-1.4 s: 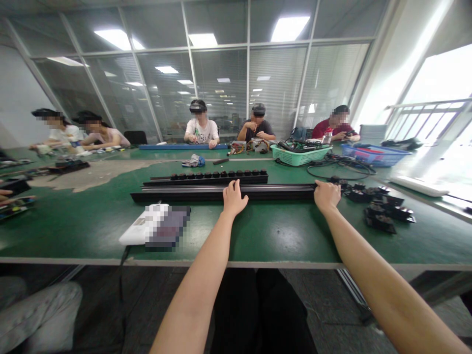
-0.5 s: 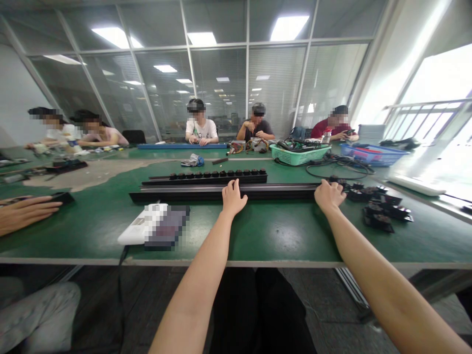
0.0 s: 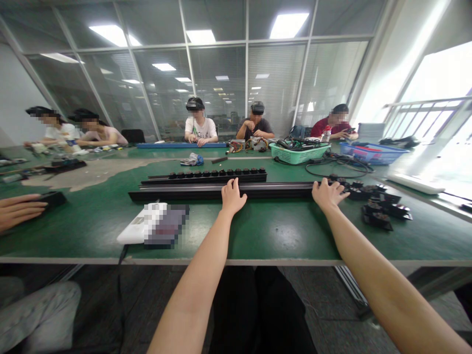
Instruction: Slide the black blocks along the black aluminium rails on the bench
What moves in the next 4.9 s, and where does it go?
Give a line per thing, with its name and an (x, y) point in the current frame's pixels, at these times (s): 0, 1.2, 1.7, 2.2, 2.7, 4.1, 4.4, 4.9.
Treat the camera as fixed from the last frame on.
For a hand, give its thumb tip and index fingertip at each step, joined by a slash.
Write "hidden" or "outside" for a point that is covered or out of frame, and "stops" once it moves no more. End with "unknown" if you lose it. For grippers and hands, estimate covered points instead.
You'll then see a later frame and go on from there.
left hand: (243, 194)/(239, 179) (244, 194)/(239, 179) (244, 194)/(238, 179) (243, 194)/(238, 179) (243, 195)/(237, 179) (239, 187)/(235, 174) (230, 185)/(233, 177) (234, 186)/(238, 179)
right hand: (317, 183)/(323, 184) (323, 183)/(326, 183) (329, 183)/(328, 181) (327, 182)/(326, 181) (333, 182)/(332, 181) (256, 183)/(253, 180) (233, 186)/(226, 183) (238, 185)/(231, 185)

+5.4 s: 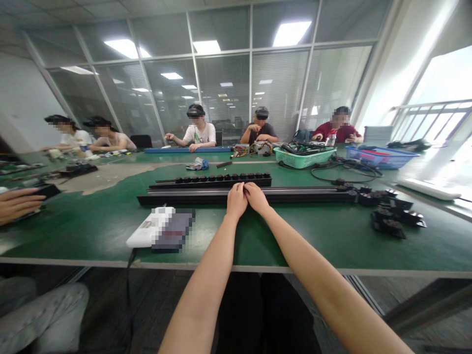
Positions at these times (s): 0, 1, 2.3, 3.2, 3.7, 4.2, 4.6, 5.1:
left hand: (242, 192)/(246, 183) (247, 195)/(251, 183) (248, 196)/(251, 188) stops
right hand: (246, 189)/(239, 188) (252, 191)/(246, 187) (257, 188)/(259, 185) (260, 187)/(265, 188) (260, 186)/(266, 186) (264, 186)/(270, 186) (265, 187)/(272, 187) (266, 188)/(271, 191)

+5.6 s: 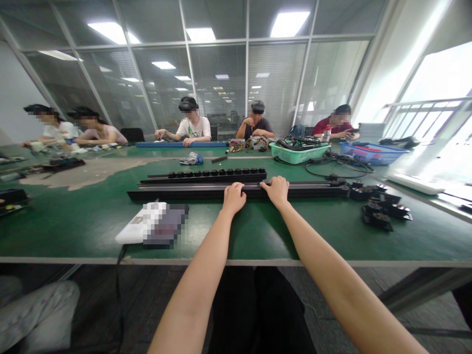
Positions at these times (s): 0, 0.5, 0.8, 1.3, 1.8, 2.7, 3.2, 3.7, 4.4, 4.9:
right hand: (263, 182)/(269, 186) (265, 182)/(270, 185) (267, 182)/(272, 185) (268, 182)/(272, 185) (269, 183)/(275, 185) (273, 182)/(280, 184) (274, 182)/(282, 183) (277, 183)/(286, 183) (279, 183)/(288, 183) (282, 183)/(291, 183)

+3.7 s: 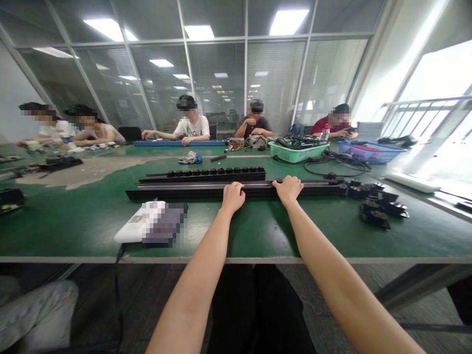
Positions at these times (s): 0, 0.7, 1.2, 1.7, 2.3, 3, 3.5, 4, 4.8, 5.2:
right hand: (276, 181)/(285, 182) (278, 182)/(287, 182) (281, 181)/(289, 181) (282, 181)/(288, 182) (285, 181)/(291, 182) (288, 182)/(295, 182) (288, 182)/(294, 185) (290, 182)/(294, 184) (294, 180)/(298, 183) (296, 181)/(300, 184)

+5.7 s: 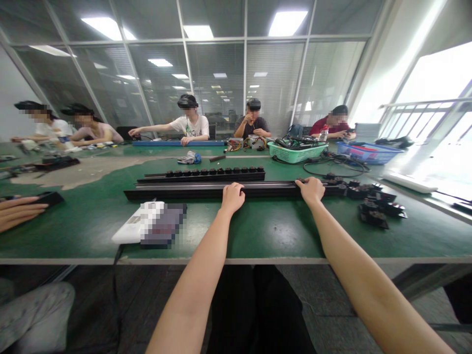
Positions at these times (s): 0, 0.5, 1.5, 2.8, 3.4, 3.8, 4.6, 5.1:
right hand: (298, 181)/(303, 182) (304, 181)/(308, 181) (310, 182)/(315, 185) (327, 180)/(337, 184) (333, 180)/(343, 181) (345, 181)/(354, 181) (306, 176)/(307, 174) (249, 199)/(252, 187)

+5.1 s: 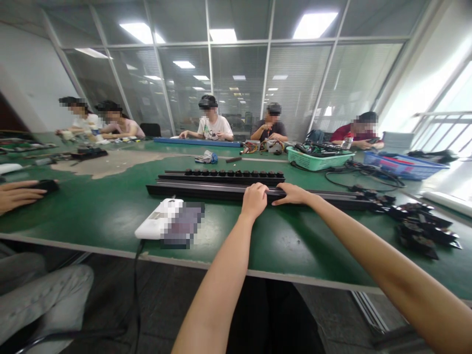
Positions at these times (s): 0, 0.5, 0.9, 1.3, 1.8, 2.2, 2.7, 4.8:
long black aluminium rail: (262, 196) (262, 196) (268, 193) (284, 175) (332, 184) (345, 205) (348, 211) (379, 203)
right hand: (272, 205)/(274, 192) (265, 204)/(268, 195) (269, 199)/(273, 189) (278, 180)/(292, 171) (321, 183)/(339, 189) (329, 198)/(348, 202) (334, 205)/(353, 209) (370, 203)/(390, 198)

